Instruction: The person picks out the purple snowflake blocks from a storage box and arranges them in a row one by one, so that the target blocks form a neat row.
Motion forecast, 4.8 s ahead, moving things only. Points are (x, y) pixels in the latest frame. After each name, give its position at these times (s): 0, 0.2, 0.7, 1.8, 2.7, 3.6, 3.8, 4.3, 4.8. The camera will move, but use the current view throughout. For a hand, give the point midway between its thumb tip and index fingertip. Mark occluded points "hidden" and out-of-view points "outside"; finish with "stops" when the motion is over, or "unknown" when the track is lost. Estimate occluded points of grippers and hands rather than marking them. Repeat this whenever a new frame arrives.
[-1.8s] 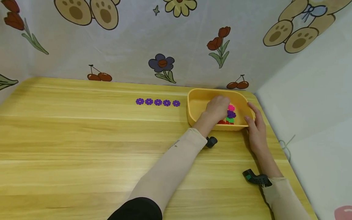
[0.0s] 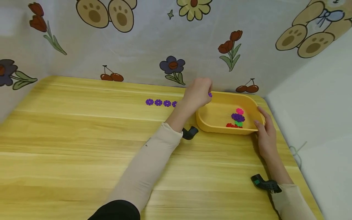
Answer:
purple snowflake block: (210, 95) (197, 93) (169, 90) (143, 100) stops
left hand: (212, 96) (200, 93) (173, 91) (143, 100) (145, 101) (166, 90) (175, 90) (201, 93) (220, 99)

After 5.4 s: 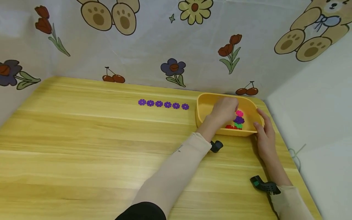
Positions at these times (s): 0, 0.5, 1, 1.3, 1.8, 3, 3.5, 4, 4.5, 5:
purple snowflake block: (237, 119) (238, 119) (238, 119) (237, 116) (227, 108) (164, 90) (138, 91) (134, 99) stops
left hand: (237, 114) (239, 118) (238, 118) (236, 116) (228, 108) (167, 92) (141, 92) (135, 101) (137, 97) (151, 87)

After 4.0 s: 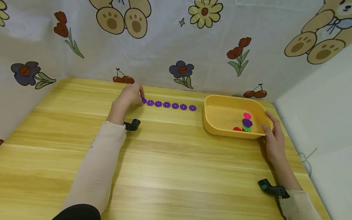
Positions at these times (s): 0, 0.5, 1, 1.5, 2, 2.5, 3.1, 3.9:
left hand: (144, 101) (146, 98) (160, 88) (187, 89) (214, 94) (237, 104) (258, 118) (255, 123)

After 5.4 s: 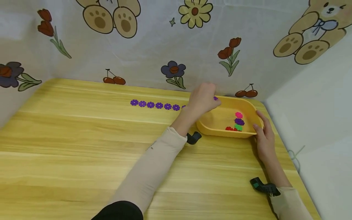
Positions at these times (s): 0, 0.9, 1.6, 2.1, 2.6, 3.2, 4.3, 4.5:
purple snowflake block: (216, 98) (157, 82) (131, 87) (127, 100) (126, 102) stops
left hand: (217, 100) (163, 84) (135, 89) (128, 99) (128, 100) (134, 90) (192, 93) (202, 94)

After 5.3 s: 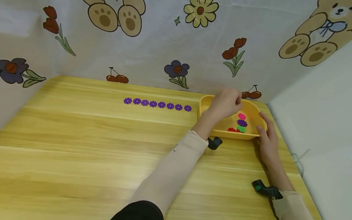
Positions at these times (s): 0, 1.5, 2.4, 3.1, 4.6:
purple snowflake block: (241, 123) hidden (241, 114) (205, 91) (128, 86)
left hand: (243, 106) (246, 123) (242, 115) (210, 93) (131, 87)

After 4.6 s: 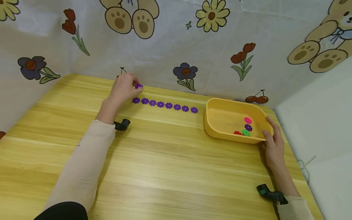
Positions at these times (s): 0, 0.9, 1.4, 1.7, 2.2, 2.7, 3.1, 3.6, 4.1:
purple snowflake block: (139, 86) (128, 97) stops
left hand: (141, 87) (131, 98) (131, 99) (130, 96) (135, 89) (167, 90) (193, 93) (217, 98) (234, 105)

